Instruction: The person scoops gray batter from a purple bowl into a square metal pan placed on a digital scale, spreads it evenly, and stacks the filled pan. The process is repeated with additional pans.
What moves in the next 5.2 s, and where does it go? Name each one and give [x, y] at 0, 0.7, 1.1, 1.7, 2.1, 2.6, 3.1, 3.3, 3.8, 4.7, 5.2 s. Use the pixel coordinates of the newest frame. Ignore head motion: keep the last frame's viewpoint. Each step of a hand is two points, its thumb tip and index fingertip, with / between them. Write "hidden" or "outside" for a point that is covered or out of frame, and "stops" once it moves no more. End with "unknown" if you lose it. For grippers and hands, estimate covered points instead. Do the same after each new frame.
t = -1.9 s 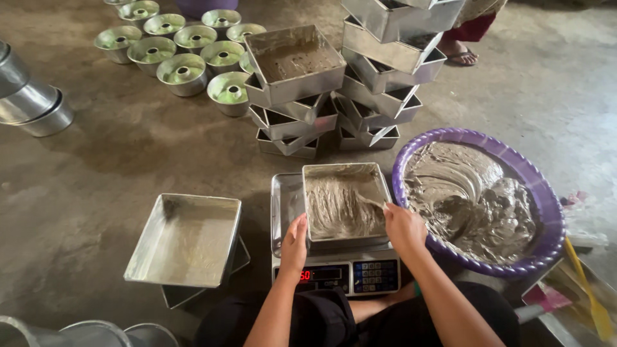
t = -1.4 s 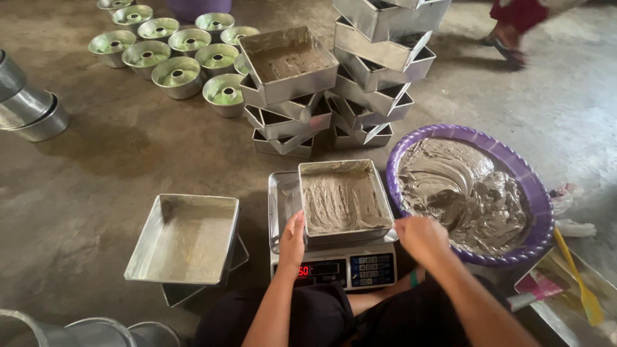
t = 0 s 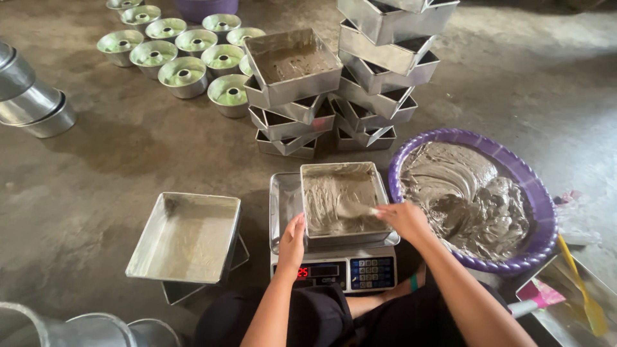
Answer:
batter-coated plastic spoon: [362, 210] [358, 203] [381, 216] [394, 151] [369, 188] [397, 182] [384, 190] [392, 179] [390, 181] [358, 216] [375, 201]
left hand: [301, 221]/[303, 215] [300, 220]/[303, 214] [300, 220]/[303, 215] [298, 221]/[301, 217] [295, 224]/[298, 220] [276, 219]/[279, 218] [255, 222]/[258, 217] [252, 223]/[254, 216] [274, 217]/[276, 212] [277, 220]/[277, 215] [280, 219]/[280, 215]
right hand: [376, 216]/[377, 210] [376, 208]/[378, 205] [394, 215]/[388, 206] [409, 181]/[404, 174] [388, 203]/[387, 193] [411, 202]/[417, 193] [407, 201]/[402, 193] [413, 195]/[409, 186] [409, 195]/[410, 186] [370, 219]/[372, 221] [389, 201]/[391, 200]

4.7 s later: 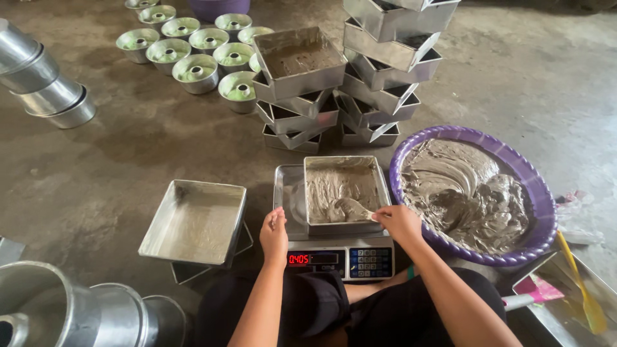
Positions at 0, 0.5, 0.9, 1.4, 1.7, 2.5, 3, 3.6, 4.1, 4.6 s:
batter-coated plastic spoon: [361, 211] [377, 196] [356, 210] [381, 217] [358, 184] [372, 193] [403, 159] [497, 232] [463, 210] [367, 184]
right hand: [372, 214]/[374, 216] [390, 195]/[393, 195] [364, 207]/[367, 208] [390, 210]/[391, 212] [366, 189]/[367, 190] [383, 198]/[383, 190] [419, 187]/[420, 181] [526, 267]/[516, 244] [469, 229]/[477, 213] [374, 189]/[375, 181]

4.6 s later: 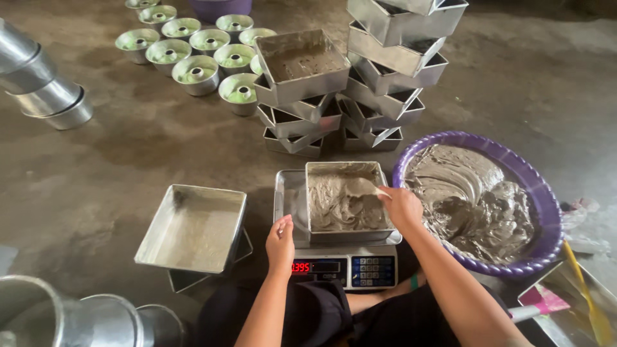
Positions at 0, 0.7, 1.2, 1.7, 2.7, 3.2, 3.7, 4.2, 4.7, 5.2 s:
batter-coated plastic spoon: [369, 189] [370, 186] [368, 223] [375, 206] [424, 186] [439, 193] [422, 190] [396, 189] [410, 195] [448, 195]
square metal baking pan: [348, 201] [348, 201] [348, 201] [346, 202] [323, 116] [317, 97] [309, 76] [301, 52] stops
square metal baking pan: [193, 229] [193, 229] [193, 229] [193, 229] [193, 229] [193, 229] [193, 229] [197, 229] [222, 190] [346, 194]
left hand: [289, 222]/[290, 217] [291, 224]/[292, 219] [296, 224]/[296, 219] [311, 216]/[300, 211] [272, 120]/[271, 122] unknown
right hand: [376, 194]/[377, 186] [378, 193]/[378, 184] [385, 228]/[382, 221] [389, 219]/[389, 207] [430, 212]/[430, 202] [443, 220]/[443, 209] [427, 217]/[428, 207] [407, 215]/[406, 203] [420, 218]/[420, 207] [454, 221]/[456, 212]

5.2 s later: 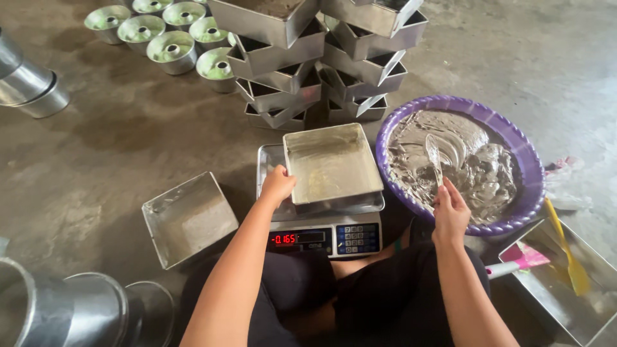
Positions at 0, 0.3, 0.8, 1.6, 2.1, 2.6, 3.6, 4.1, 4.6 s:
batter-coated plastic spoon: [436, 162] [438, 165] [434, 165] [453, 182] [447, 200] [438, 207] [337, 174] [462, 165] [455, 214]
left hand: [294, 178]/[287, 175] [292, 181]/[286, 177] [366, 263]/[372, 250] [363, 264]/[371, 245] [263, 192]/[260, 184] [267, 195]/[268, 189] [278, 195]/[276, 190] stops
right hand: [442, 187]/[444, 178] [444, 191]/[446, 182] [440, 191]/[441, 183] [460, 201]/[459, 199] [460, 202]/[454, 202] [445, 210]/[452, 211] [357, 190]/[355, 182] [469, 191]/[466, 181] [466, 212]/[466, 210]

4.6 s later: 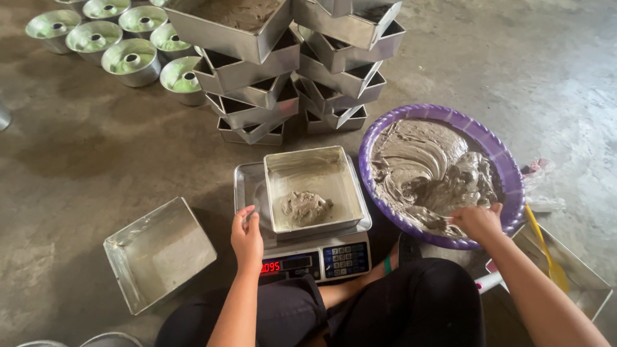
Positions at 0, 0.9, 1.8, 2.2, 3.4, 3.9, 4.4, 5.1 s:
batter-coated plastic spoon: [439, 220] [326, 197] [461, 206] [444, 221] [346, 157] [465, 200] [461, 195] [424, 161]
right hand: [450, 217]/[449, 215] [349, 206]/[344, 191] [489, 213]/[477, 205] [451, 219]/[454, 217] [357, 181]/[350, 178] [482, 215]/[483, 213] [477, 206]/[477, 209] [422, 175]/[420, 172]

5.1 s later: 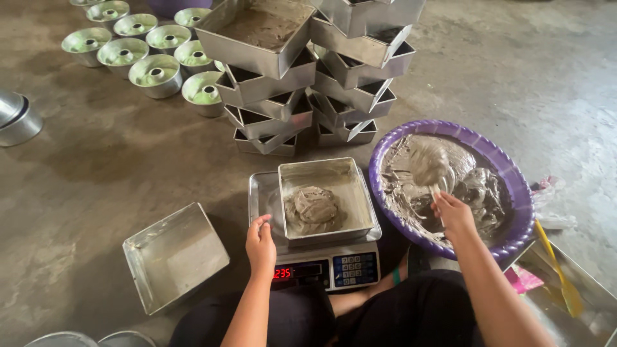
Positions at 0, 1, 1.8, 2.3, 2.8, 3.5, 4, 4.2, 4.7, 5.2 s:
batter-coated plastic spoon: [432, 175] [430, 155] [433, 226] [422, 165] [336, 189] [482, 237] [481, 225] [481, 227] [459, 220] [416, 194]
right hand: [431, 189]/[428, 186] [427, 186]/[424, 180] [443, 227]/[445, 226] [426, 193]/[425, 180] [350, 205]/[346, 199] [508, 246]/[503, 236] [506, 255]/[492, 240] [504, 251]/[492, 237] [478, 229]/[469, 221] [426, 203]/[426, 202]

